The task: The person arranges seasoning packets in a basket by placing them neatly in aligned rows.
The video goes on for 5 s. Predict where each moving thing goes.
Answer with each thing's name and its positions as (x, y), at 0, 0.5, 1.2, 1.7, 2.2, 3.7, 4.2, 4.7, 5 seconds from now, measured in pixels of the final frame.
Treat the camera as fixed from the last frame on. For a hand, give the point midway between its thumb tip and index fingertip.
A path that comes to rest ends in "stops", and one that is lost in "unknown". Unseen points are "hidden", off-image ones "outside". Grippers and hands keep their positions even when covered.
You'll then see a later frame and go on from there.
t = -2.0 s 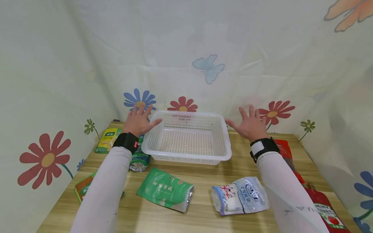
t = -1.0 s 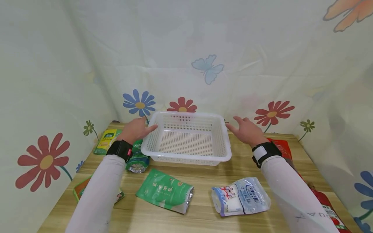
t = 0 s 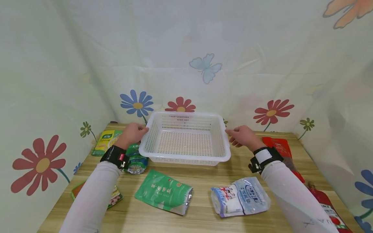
white plastic basket: (185, 139) (185, 139) (192, 139) (199, 138) (206, 139) (209, 139) stops
left hand: (152, 130) (153, 132) (158, 132) (164, 133) (171, 133) (174, 132) (173, 132) (177, 132) (188, 147)
right hand: (228, 134) (225, 137) (231, 135) (238, 135) (244, 136) (248, 135) (248, 136) (250, 136) (253, 138)

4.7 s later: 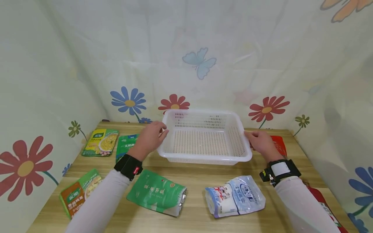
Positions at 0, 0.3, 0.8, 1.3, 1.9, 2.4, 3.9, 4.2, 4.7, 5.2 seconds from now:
red dried chili pouch: (280, 148) (280, 148) (280, 148) (280, 148) (280, 148) (280, 148) (280, 148) (280, 148) (249, 148) (248, 148)
left hand: (171, 131) (181, 146) (181, 158) stops
right hand: (245, 134) (248, 136) (251, 136) (254, 138) (257, 138) (263, 137) (278, 158) stops

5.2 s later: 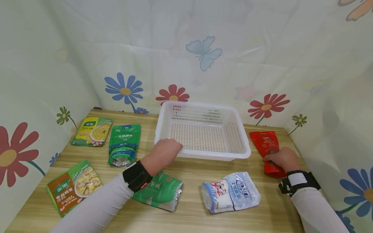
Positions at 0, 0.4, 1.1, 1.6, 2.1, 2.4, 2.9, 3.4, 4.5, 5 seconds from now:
red dried chili pouch: (269, 151) (272, 142) (260, 124) (238, 123) (223, 125) (218, 126) (213, 125) (212, 126) (213, 141) (214, 140)
left hand: (181, 150) (181, 150) (181, 150) (182, 150) (196, 150) (207, 136) (213, 124) (213, 126) (214, 137) (214, 136)
right hand: (274, 155) (275, 149) (262, 131) (240, 129) (226, 133) (220, 134) (216, 133) (215, 134) (214, 129) (212, 130)

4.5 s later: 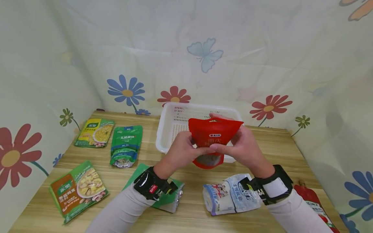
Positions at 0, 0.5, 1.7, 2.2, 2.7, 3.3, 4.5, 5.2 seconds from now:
red dried chili pouch: (212, 142) (213, 141) (213, 133) (217, 127) (230, 113) (230, 122) (230, 127) (231, 126)
left hand: (215, 138) (215, 137) (211, 133) (207, 132) (188, 151) (185, 154) stops
right hand: (214, 130) (213, 131) (214, 121) (220, 113) (240, 102) (236, 111) (236, 126) (234, 124)

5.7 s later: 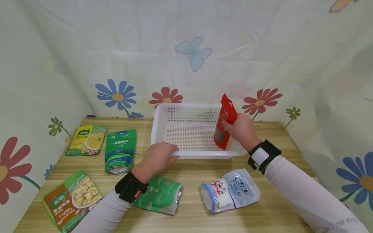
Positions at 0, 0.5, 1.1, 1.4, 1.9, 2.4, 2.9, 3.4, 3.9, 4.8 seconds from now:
right hand: (227, 122) (228, 122) (228, 122) (227, 122) (226, 124) (234, 130) (223, 181) (220, 192) (221, 193) (223, 190)

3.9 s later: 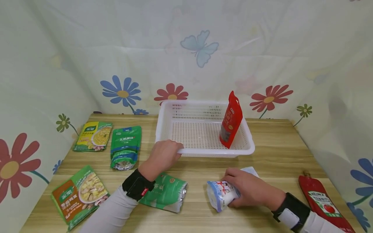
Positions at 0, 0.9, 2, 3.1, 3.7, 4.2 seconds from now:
white and blue salt pouch: (234, 190) (232, 186) (227, 177) (224, 174) (220, 168) (210, 153)
left hand: (184, 152) (189, 149) (213, 171) (212, 174) (208, 169) (198, 157)
right hand: (226, 193) (228, 189) (225, 180) (216, 179) (214, 168) (216, 171)

